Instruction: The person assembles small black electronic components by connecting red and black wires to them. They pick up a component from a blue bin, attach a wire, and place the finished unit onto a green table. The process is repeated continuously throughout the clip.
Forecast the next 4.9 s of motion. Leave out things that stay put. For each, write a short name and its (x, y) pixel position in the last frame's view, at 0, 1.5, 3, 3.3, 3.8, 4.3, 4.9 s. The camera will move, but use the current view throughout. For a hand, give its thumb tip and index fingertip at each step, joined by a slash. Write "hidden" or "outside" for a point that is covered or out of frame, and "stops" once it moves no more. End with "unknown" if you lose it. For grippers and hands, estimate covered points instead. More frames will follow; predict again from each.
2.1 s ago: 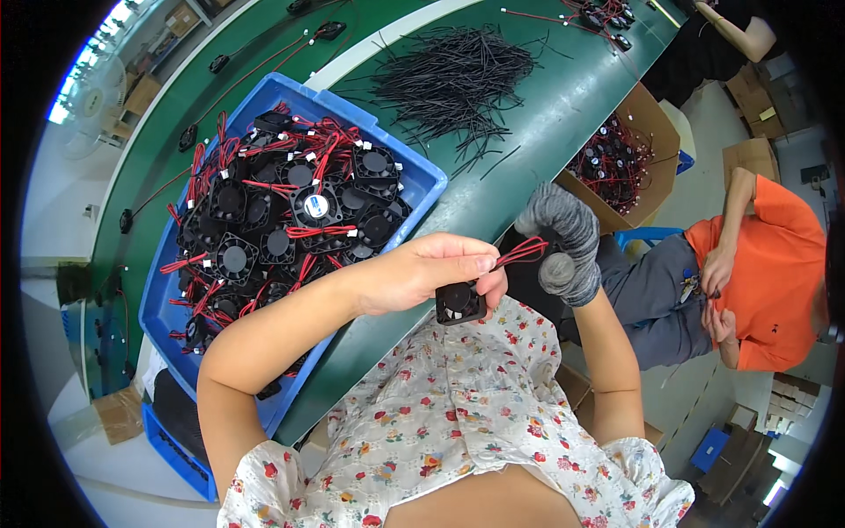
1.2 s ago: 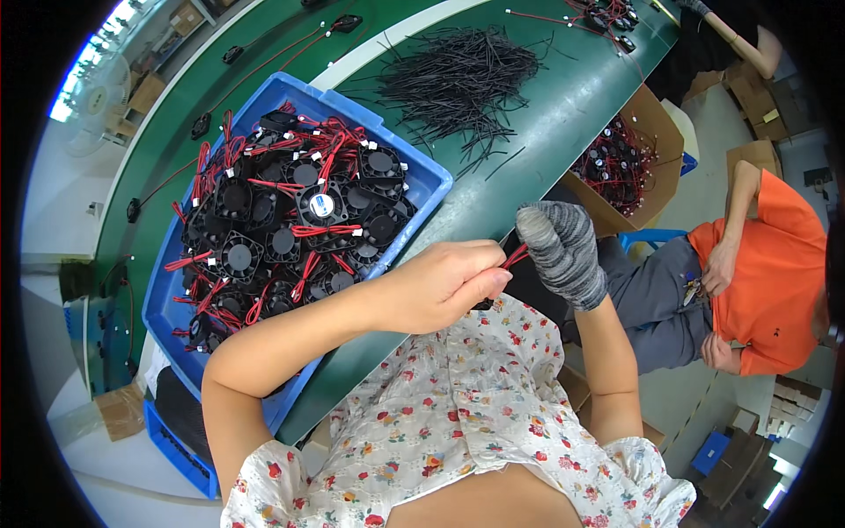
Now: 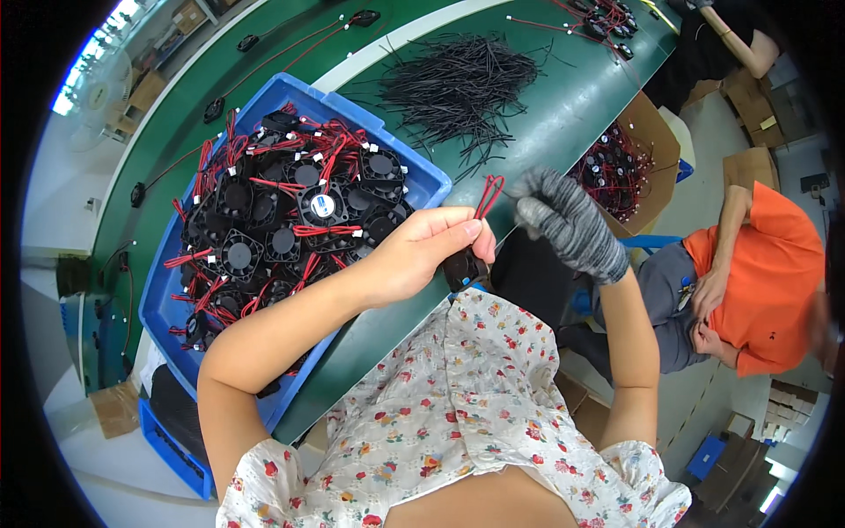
small black fan with red and black wires: (463, 269) (451, 287) (440, 240) (430, 235) hidden hidden (442, 258)
left hand: (483, 225)/(476, 260) (475, 226)/(471, 275) (486, 230)/(486, 226) (472, 220)/(479, 205) (476, 242)/(489, 232) (482, 258)/(493, 248) (486, 269)/(499, 256)
right hand: (523, 206)/(516, 193) (487, 237)/(482, 232) (492, 242)/(497, 226) (488, 231)/(497, 222) (508, 231)/(481, 257) (500, 256)/(476, 262) (516, 268)/(477, 274)

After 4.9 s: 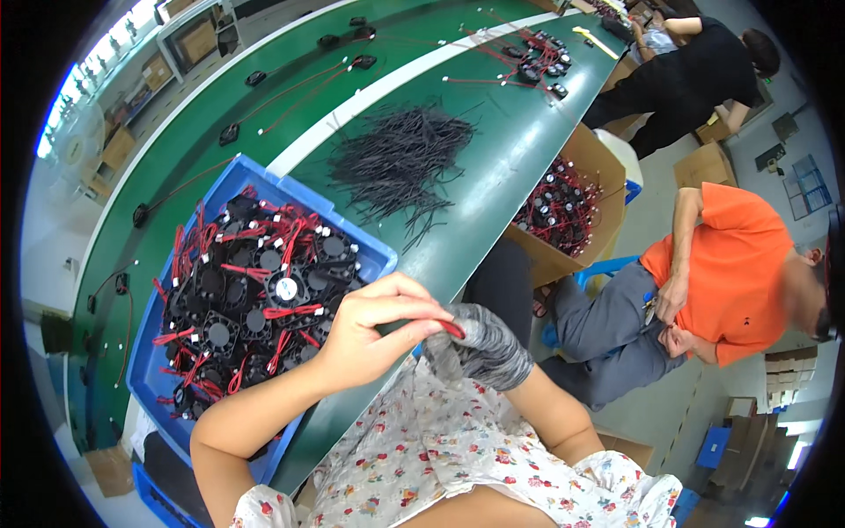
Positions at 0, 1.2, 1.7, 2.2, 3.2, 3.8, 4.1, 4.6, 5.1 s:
small black fan with red and black wires: (393, 327) (408, 325) (412, 367) (414, 344) (418, 352) (408, 352) hidden hidden hidden
left hand: (434, 332)/(443, 320) (433, 318)/(430, 312) (438, 322)/(434, 327) (422, 294)/(433, 299) (436, 317)/(451, 312) (431, 320)/(424, 307) (267, 284)/(272, 271) (226, 290)/(214, 266) (362, 270)/(350, 204)
right hand: (460, 328)/(428, 336) (453, 309)/(450, 318) (459, 339)/(452, 325) (470, 278)/(463, 263) (454, 281)/(441, 289) (477, 204)/(460, 207) (538, 121)/(554, 115) (571, 97)/(571, 97) (612, 58)/(590, 57)

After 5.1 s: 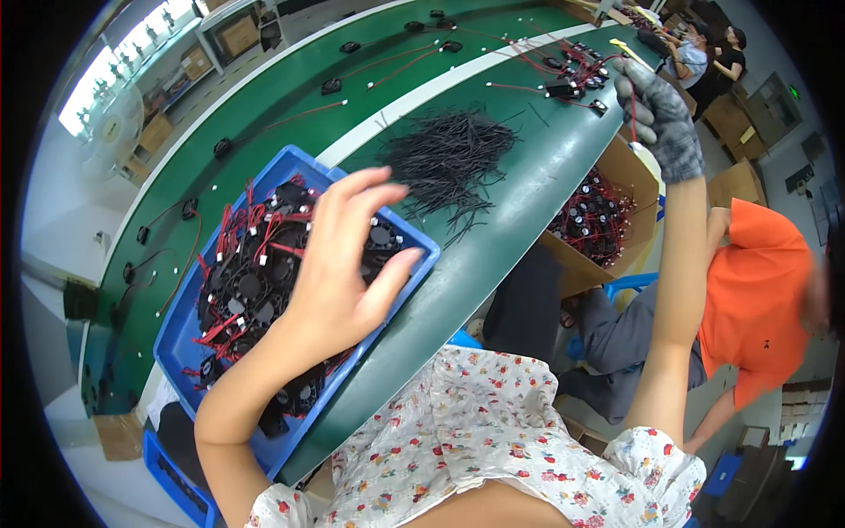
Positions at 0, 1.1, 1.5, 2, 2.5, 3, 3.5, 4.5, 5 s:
small black fan with red and black wires: hidden (611, 141) (476, 232) (479, 328) (477, 317) (474, 321) (472, 347) (460, 335) (462, 338)
left hand: (405, 254)/(397, 192) (457, 268)/(466, 216) (483, 270)/(473, 175) (509, 328)/(518, 319) (494, 308)/(505, 301) (490, 295)/(500, 309) (489, 323)/(494, 347) (474, 307)/(493, 336) (475, 307)/(490, 338)
right hand: (635, 69)/(616, 68) (641, 94)/(630, 88) (627, 162)/(587, 121) (698, 191)/(661, 157) (501, 260)/(502, 243) (490, 278)/(497, 263) (559, 230)/(545, 219) (500, 308)/(485, 293) (497, 312)/(486, 289)

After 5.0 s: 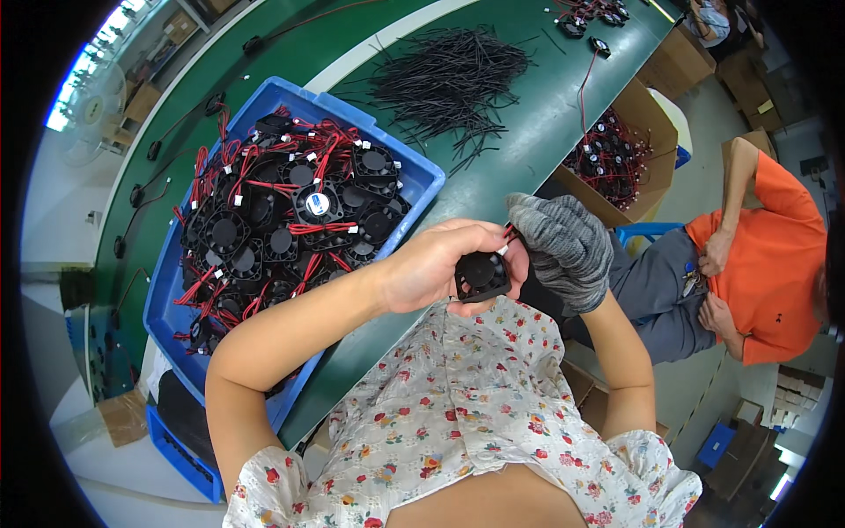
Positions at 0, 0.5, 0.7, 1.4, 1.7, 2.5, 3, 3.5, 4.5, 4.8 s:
small black fan with red and black wires: (482, 276) (479, 279) (478, 277) (480, 296) (484, 293) (483, 289) (478, 257) (478, 228) (470, 255) (471, 254)
left hand: (499, 238)/(516, 276) (497, 240)/(509, 282) (496, 234)/(508, 279) (514, 251)/(499, 292) (510, 257)/(499, 289) (514, 251)/(510, 287) (492, 201)/(491, 238) (475, 180)/(484, 207) (495, 199)/(486, 234) (493, 193)/(485, 232)
right hand: (521, 248)/(511, 218) (528, 255)/(512, 232) (528, 260)/(510, 234) (537, 252)/(516, 224) (558, 208)/(542, 192) (529, 226)/(513, 212) (496, 158)/(488, 147) (504, 126)/(496, 114) (510, 193)/(494, 188) (511, 192)/(491, 187)

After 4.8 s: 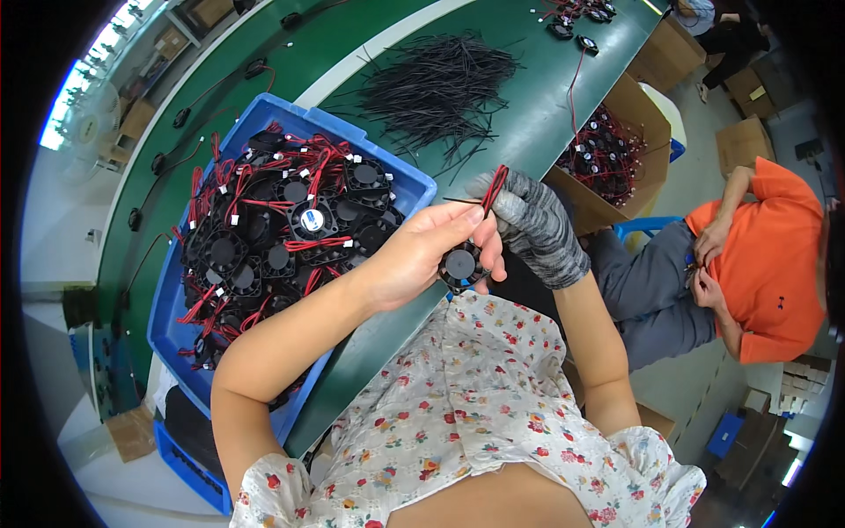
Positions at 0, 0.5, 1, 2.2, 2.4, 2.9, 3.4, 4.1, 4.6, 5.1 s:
small black fan with red and black wires: (461, 265) (460, 268) (457, 268) (441, 222) (442, 224) (439, 226) (434, 228) (443, 282) (441, 235) (443, 291)
black twist tie: (465, 201) (473, 199) (476, 208) (485, 224) (488, 216) hidden hidden hidden hidden hidden
left hand: (480, 204)/(473, 243) (479, 208)/(473, 245) (476, 207)/(472, 240) (478, 198)/(478, 231) (480, 203)/(477, 228) (476, 204)/(479, 199) (476, 208)/(486, 194) (478, 234)/(481, 239) (485, 224)/(485, 216) (484, 241)/(482, 249)
right hand: (499, 200)/(479, 196) (503, 214)/(486, 203) (491, 204)/(489, 209) (494, 218)/(488, 210) (495, 221)/(492, 210) (497, 219)/(496, 201) (522, 204)/(489, 237) (483, 265)/(490, 258) (508, 215)/(493, 234) (504, 266)/(505, 246)

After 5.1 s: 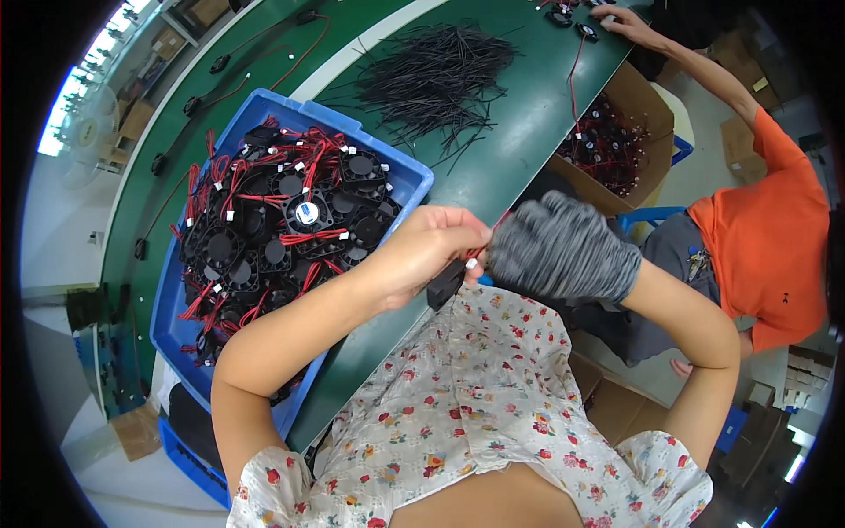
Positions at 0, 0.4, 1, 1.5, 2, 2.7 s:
small black fan with red and black wires: (446, 284) (461, 254) (455, 288) hidden hidden hidden
left hand: (487, 233)/(486, 241) (485, 201)/(487, 207) (498, 241)/(506, 251) (480, 231)/(482, 251) (200, 178)/(179, 139) (661, 512)/(699, 473)
right hand: (509, 258)/(510, 238) (502, 229)/(505, 212) (521, 229)/(514, 220) (506, 210)/(500, 187) (572, 176)/(571, 166) (574, 81)/(590, 84)

